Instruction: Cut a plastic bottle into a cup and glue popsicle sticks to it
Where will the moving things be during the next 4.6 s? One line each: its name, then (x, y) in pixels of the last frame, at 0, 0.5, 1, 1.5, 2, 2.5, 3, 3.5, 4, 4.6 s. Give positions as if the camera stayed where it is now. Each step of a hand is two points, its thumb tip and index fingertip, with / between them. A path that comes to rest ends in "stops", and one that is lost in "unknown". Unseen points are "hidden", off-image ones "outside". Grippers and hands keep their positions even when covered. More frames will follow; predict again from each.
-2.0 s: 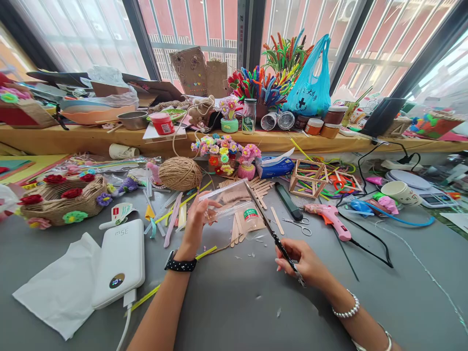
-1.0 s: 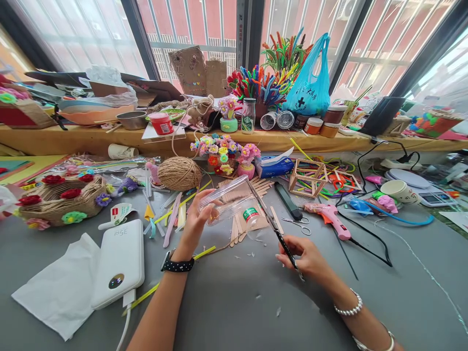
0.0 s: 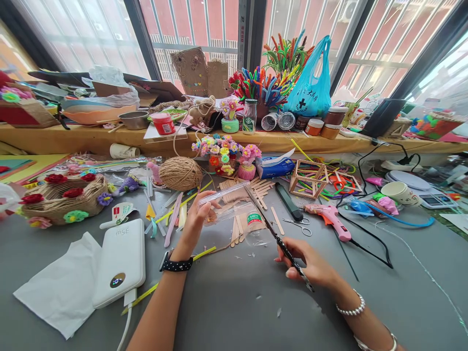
large black-handled scissors: (279, 241) (274, 239) (271, 240) (271, 240) (272, 238) (271, 240) stops
left hand: (210, 203)/(214, 194) (210, 203)/(213, 194) (210, 198)/(212, 196) (211, 201)/(211, 195) (212, 200)/(213, 197) (210, 199)/(212, 198) (209, 200)/(211, 198) (208, 199)/(211, 197) (207, 199)/(211, 198) (200, 201)/(204, 196)
right hand: (283, 275)/(283, 262) (273, 266)/(280, 264) (270, 268)/(277, 262) (269, 268)/(279, 264) (271, 268)/(278, 261) (269, 268)/(279, 266) (270, 273)/(277, 266) (268, 271)/(277, 267) (268, 269)/(278, 267) (264, 273)/(271, 267)

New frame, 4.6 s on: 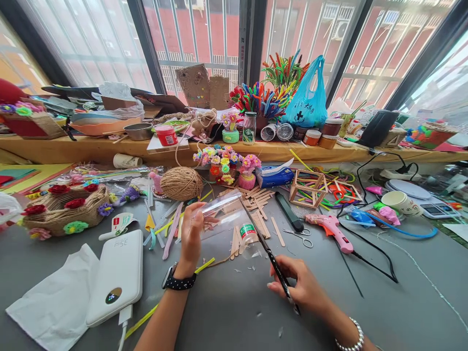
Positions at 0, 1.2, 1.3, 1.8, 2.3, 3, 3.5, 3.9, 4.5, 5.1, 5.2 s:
left hand: (201, 212)/(205, 206) (207, 212)/(210, 208) (208, 213)/(211, 208) (208, 212)/(210, 207) (209, 209)/(217, 203) (212, 211)/(215, 210) (208, 210)/(209, 205) (205, 211)/(206, 204) (206, 213)/(206, 204) (207, 215)/(207, 205) (209, 215)/(208, 205)
right hand: (265, 288)/(272, 282) (272, 292)/(278, 281) (271, 289)/(279, 280) (273, 282)/(279, 280) (275, 271)/(281, 274) (273, 278)/(284, 277) (272, 280)/(280, 279) (275, 283)/(284, 280) (273, 283)/(281, 279) stops

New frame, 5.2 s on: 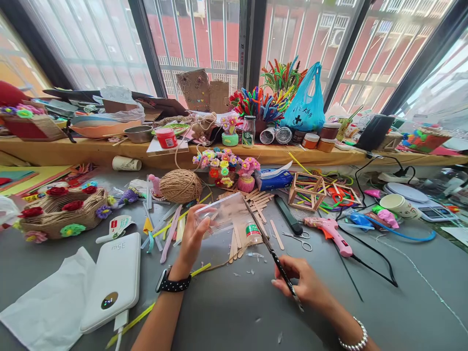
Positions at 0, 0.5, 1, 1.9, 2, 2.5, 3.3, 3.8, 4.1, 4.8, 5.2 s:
bottle offcut with green label: (253, 233) (253, 232) (253, 233) (254, 232) (253, 233) (253, 232) (253, 232) (249, 232) (247, 232) (242, 230) (250, 229)
large black-handled scissors: (274, 256) (273, 255) (272, 255) (271, 254) (271, 255) (269, 251) (272, 246) (266, 241) (260, 240) (259, 232) (268, 235)
right hand: (271, 286)/(278, 282) (270, 288)/(275, 280) (268, 284)/(276, 282) (267, 282)/(273, 278) (268, 287)/(271, 278) (263, 272)/(271, 273) (287, 270)/(273, 270) (262, 266)/(265, 267) (248, 258)/(255, 259) (254, 246)/(258, 253) (262, 253)/(269, 257)

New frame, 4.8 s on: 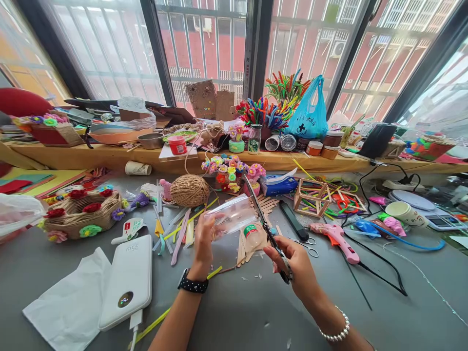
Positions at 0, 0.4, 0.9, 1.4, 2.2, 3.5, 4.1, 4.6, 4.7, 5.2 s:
clear plastic bottle body (cup): (231, 214) (232, 213) (223, 213) (212, 211) (224, 214) (225, 214) (194, 205) (146, 209) (151, 208) (174, 202)
large black-handled scissors: (268, 235) (277, 238) (273, 240) (273, 243) (273, 244) (268, 246) (276, 240) (242, 264) (238, 265) (239, 271)
left hand: (212, 216)/(217, 213) (219, 218)/(218, 209) (213, 216)/(207, 206) (204, 214)/(200, 207) (215, 215)/(212, 209) (214, 216)/(213, 209) (185, 214)/(212, 210) (147, 219)/(185, 201) (148, 219)/(186, 201) (163, 214)/(195, 203)
right hand: (264, 248)/(267, 256) (272, 256)/(278, 260) (270, 272)/(279, 263) (272, 277)/(277, 263) (267, 274)/(278, 268) (265, 267)/(271, 269) (270, 254)/(273, 257) (259, 288)/(255, 287) (254, 289)/(250, 283) (260, 241)/(262, 240)

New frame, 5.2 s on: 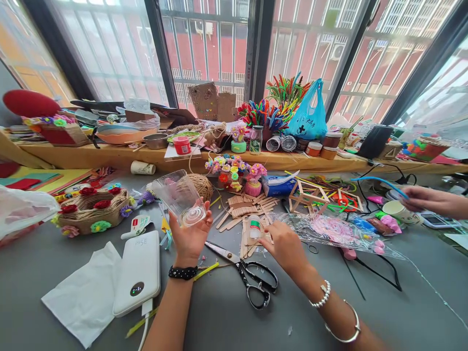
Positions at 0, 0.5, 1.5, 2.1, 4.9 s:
clear plastic bottle body (cup): (181, 199) (181, 199) (229, 209) (229, 224) (235, 223)
bottle offcut with green label: (255, 229) (262, 234) (267, 228) (271, 232) (60, 245)
clear plastic bag with pink print: (336, 232) (336, 232) (336, 232) (336, 232) (313, 212)
left hand: (171, 210)/(200, 200) (171, 210)/(199, 201) (234, 230)/(226, 216) (230, 241)/(220, 216) (168, 258)/(164, 233)
right hand: (262, 236)/(264, 235) (273, 222)/(276, 230) (282, 222)/(282, 228) (284, 224)/(284, 230) (295, 232)/(283, 217)

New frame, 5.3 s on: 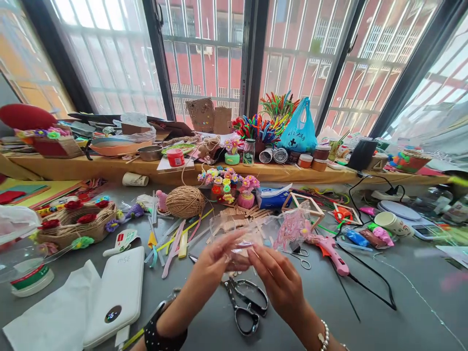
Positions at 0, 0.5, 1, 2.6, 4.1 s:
clear plastic bottle body (cup): (224, 238) (224, 238) (224, 238) (184, 216) (240, 290)
large black-handled scissors: (234, 291) (234, 291) (234, 291) (238, 291) (291, 252)
clear plastic bag with pink print: (267, 230) (140, 164) hidden (118, 217) (118, 217)
left hand: (243, 247)/(248, 231) (107, 207)/(103, 191) unknown
right hand: (262, 270)/(247, 255) (263, 266)/(251, 259) (260, 264)/(249, 253) (257, 327)/(256, 314) (242, 312)/(244, 270)

